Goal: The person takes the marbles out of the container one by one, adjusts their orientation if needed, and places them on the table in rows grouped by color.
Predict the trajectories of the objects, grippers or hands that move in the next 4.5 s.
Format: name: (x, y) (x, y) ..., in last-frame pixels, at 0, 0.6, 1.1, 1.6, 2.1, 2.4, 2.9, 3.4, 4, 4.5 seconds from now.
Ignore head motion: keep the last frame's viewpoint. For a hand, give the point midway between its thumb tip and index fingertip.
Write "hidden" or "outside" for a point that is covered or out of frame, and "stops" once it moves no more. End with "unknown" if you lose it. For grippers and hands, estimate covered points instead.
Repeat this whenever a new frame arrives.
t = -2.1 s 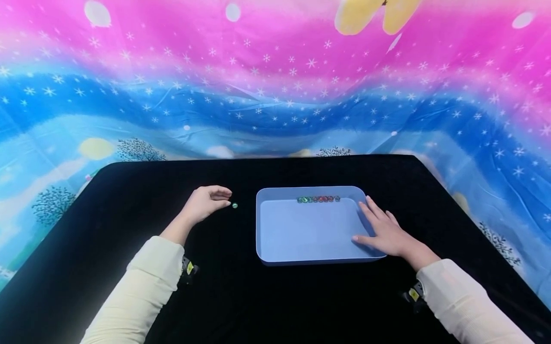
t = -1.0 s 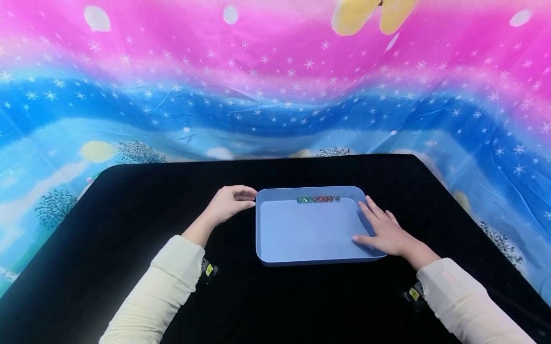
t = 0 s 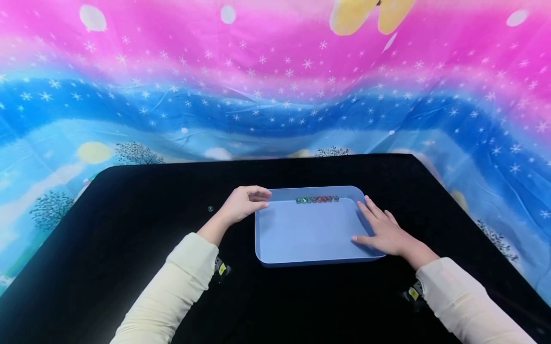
left hand: (272, 200) (280, 199) (286, 200) (292, 199) (299, 199) (301, 199) (303, 200) (304, 202) (301, 201) (298, 201)

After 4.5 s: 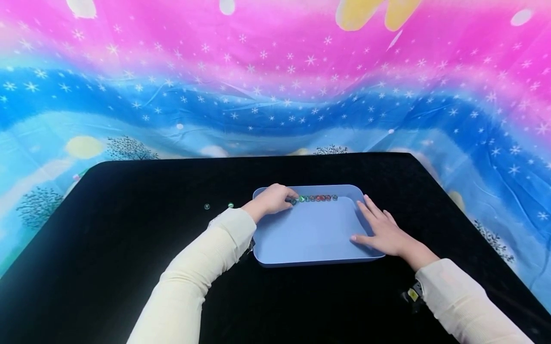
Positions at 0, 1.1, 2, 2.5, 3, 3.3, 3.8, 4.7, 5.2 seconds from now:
green glass marble: (294, 202) (292, 200) (278, 197) (267, 198) (257, 197) (251, 196) (237, 196) (212, 200) (200, 201)
left hand: (298, 202) (296, 200) (283, 198) (272, 198) (261, 198) (253, 197) (239, 197) (214, 200) (202, 201)

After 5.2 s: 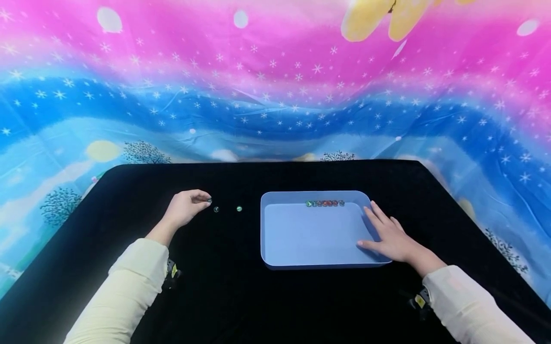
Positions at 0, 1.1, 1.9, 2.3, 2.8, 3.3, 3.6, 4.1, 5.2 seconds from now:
green glass marble: (209, 201) (196, 206) stops
left hand: (211, 201) (198, 206) (198, 208) (198, 207) (198, 201) (211, 198) (222, 197) (239, 195) (271, 196)

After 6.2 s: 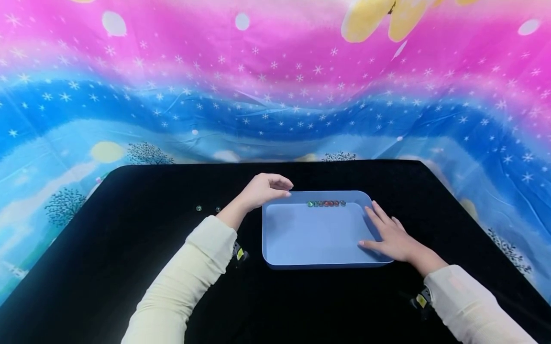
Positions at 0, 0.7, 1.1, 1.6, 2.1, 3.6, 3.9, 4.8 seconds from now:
left hand: (294, 190) (306, 185) (312, 183) (318, 185) (322, 192) (318, 203) (318, 204) (314, 205)

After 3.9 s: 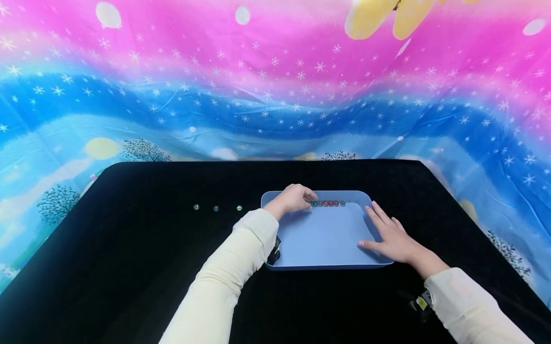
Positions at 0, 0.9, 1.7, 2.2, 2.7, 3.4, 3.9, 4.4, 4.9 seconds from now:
bright green glass marble: (309, 204) (308, 203) (309, 200) (311, 197) (313, 194) (302, 197) (293, 198) (281, 196) (267, 196)
left hand: (318, 204) (314, 206) (315, 202) (318, 197) (321, 194) (310, 194) (301, 197) (288, 195) (273, 195)

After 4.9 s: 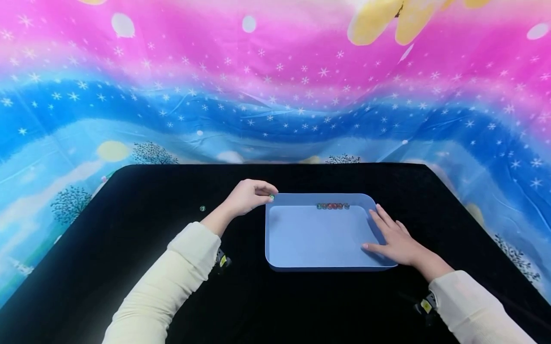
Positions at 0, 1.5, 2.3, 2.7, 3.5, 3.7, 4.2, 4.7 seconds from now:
bright green glass marble: (271, 197) (225, 196) (204, 198) (197, 199) (184, 205) stops
left hand: (277, 197) (231, 194) (208, 196) (200, 198) (188, 203) stops

